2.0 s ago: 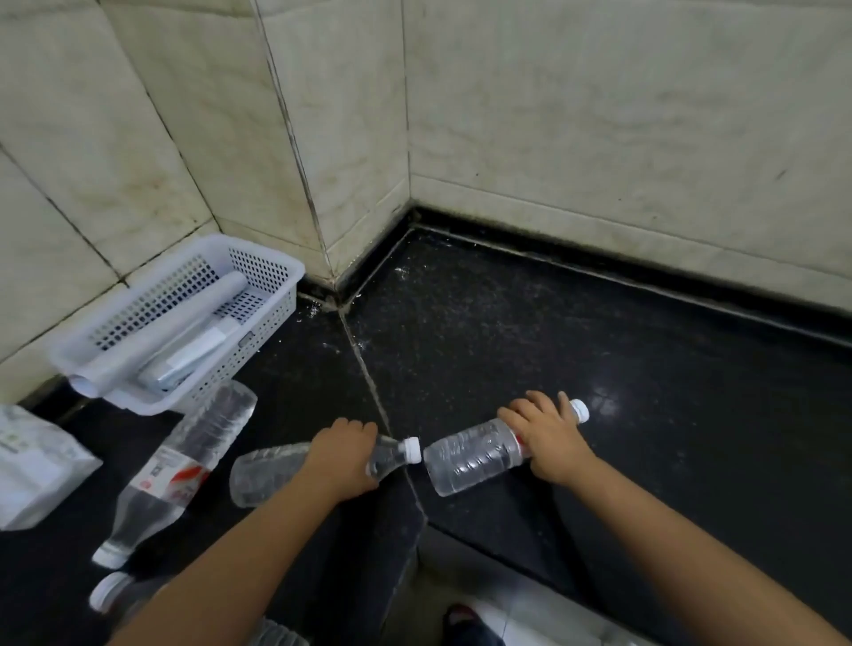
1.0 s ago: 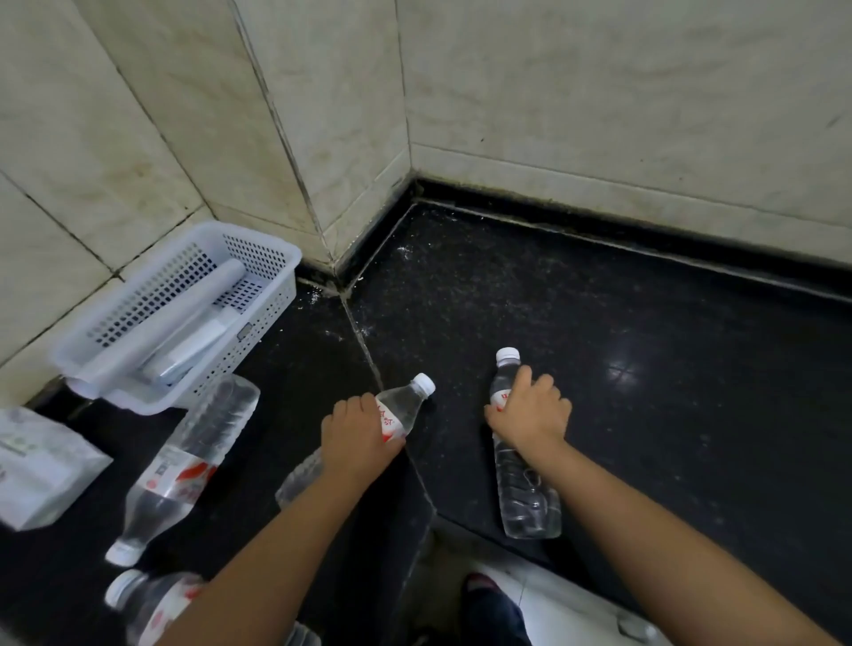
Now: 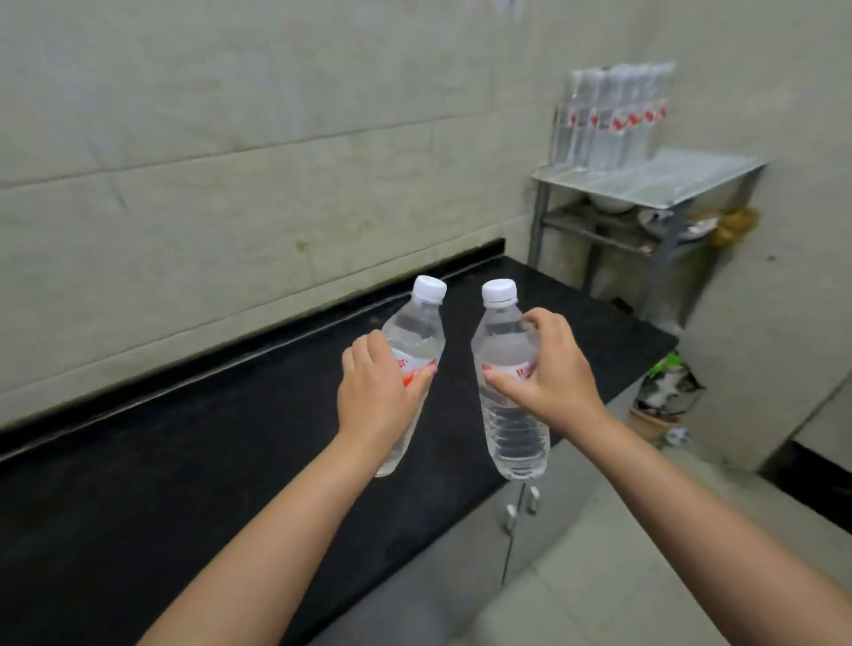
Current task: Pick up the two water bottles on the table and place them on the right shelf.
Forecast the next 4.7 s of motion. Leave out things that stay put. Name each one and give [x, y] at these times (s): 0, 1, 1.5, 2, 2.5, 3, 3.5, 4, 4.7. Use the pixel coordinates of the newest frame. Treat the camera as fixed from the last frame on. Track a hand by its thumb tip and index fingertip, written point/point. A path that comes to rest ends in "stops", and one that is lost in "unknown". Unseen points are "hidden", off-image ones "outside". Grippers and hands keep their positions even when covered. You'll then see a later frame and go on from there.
clear water bottle with white cap and red-white label: [406, 377] [655, 122] [654, 120] [645, 125] [656, 120] stops
clear water bottle with white cap and red-white label: [510, 382] [722, 110] [683, 113] [678, 114] [683, 117] [696, 114] [700, 111] [673, 116] [671, 118]
left hand: [428, 361]/[383, 339] [676, 102]/[639, 101] [668, 100]/[638, 99] [657, 116]/[625, 101] [661, 77]/[649, 72] [665, 79]/[652, 70] [662, 78]/[651, 67] [660, 82]/[654, 70] [657, 94]/[651, 86]
right hand: [487, 369]/[513, 321] [710, 90]/[741, 55] [673, 103]/[685, 78] [680, 95]/[671, 90] [684, 80]/[672, 74] [690, 81]/[693, 69] [684, 81]/[705, 70] [670, 79]/[666, 78] [667, 79]/[658, 76]

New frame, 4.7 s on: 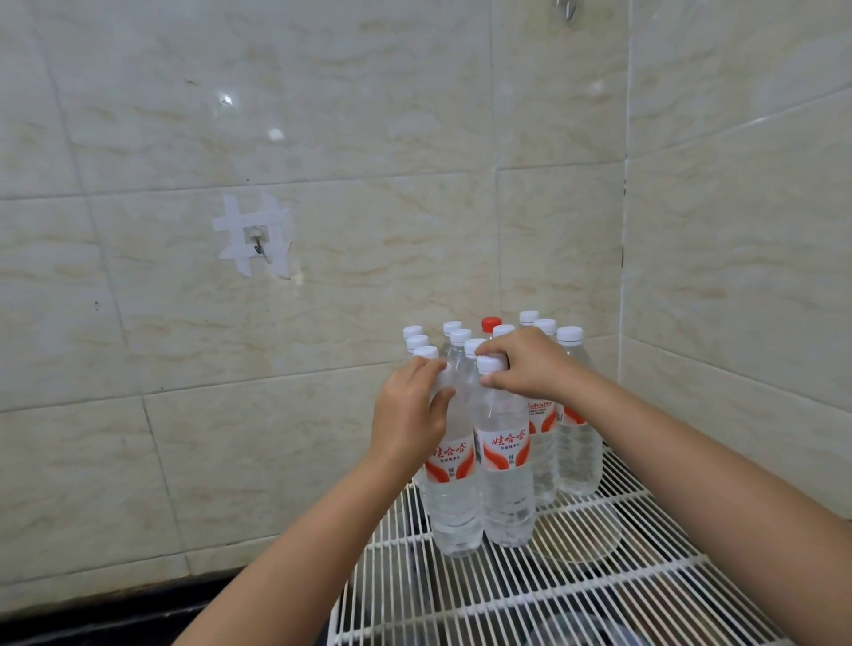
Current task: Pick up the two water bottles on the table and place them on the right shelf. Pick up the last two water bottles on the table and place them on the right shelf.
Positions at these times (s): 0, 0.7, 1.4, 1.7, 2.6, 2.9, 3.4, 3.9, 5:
left hand: [449, 405]/[443, 386] [452, 382]/[447, 365] outside unknown
right hand: [479, 375]/[483, 362] [483, 373]/[479, 333] outside unknown

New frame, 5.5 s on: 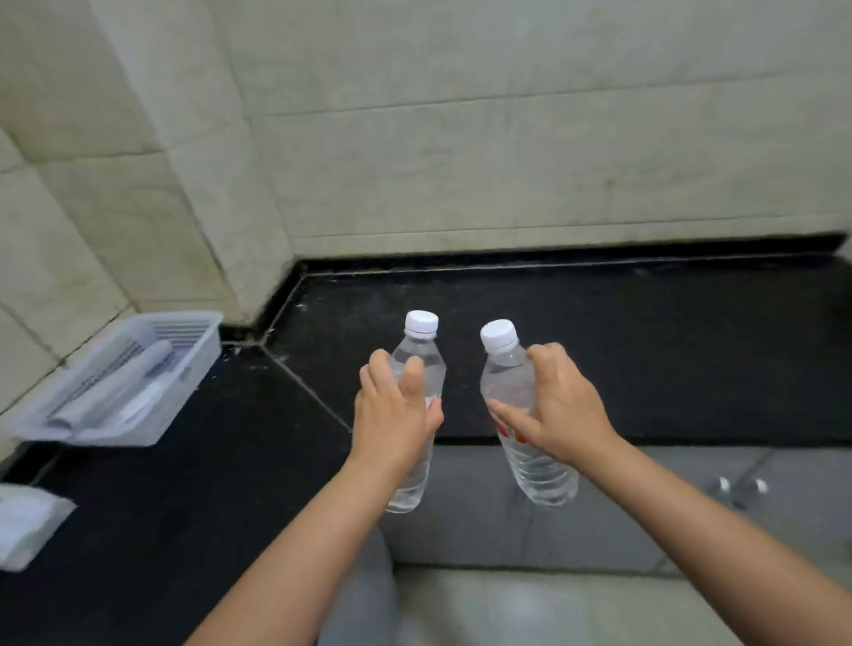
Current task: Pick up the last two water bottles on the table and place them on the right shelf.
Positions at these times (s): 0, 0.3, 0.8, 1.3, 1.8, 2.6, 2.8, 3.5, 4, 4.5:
clear water bottle with white cap and red-white label: [414, 413] [713, 371] outside outside outside outside outside outside outside outside
clear water bottle with white cap and red-white label: [527, 416] outside outside outside outside outside outside outside outside outside
left hand: [433, 420]/[412, 364] [764, 384]/[787, 309] outside outside outside outside outside outside outside outside
right hand: [485, 402]/[520, 357] outside outside outside outside outside outside outside outside outside

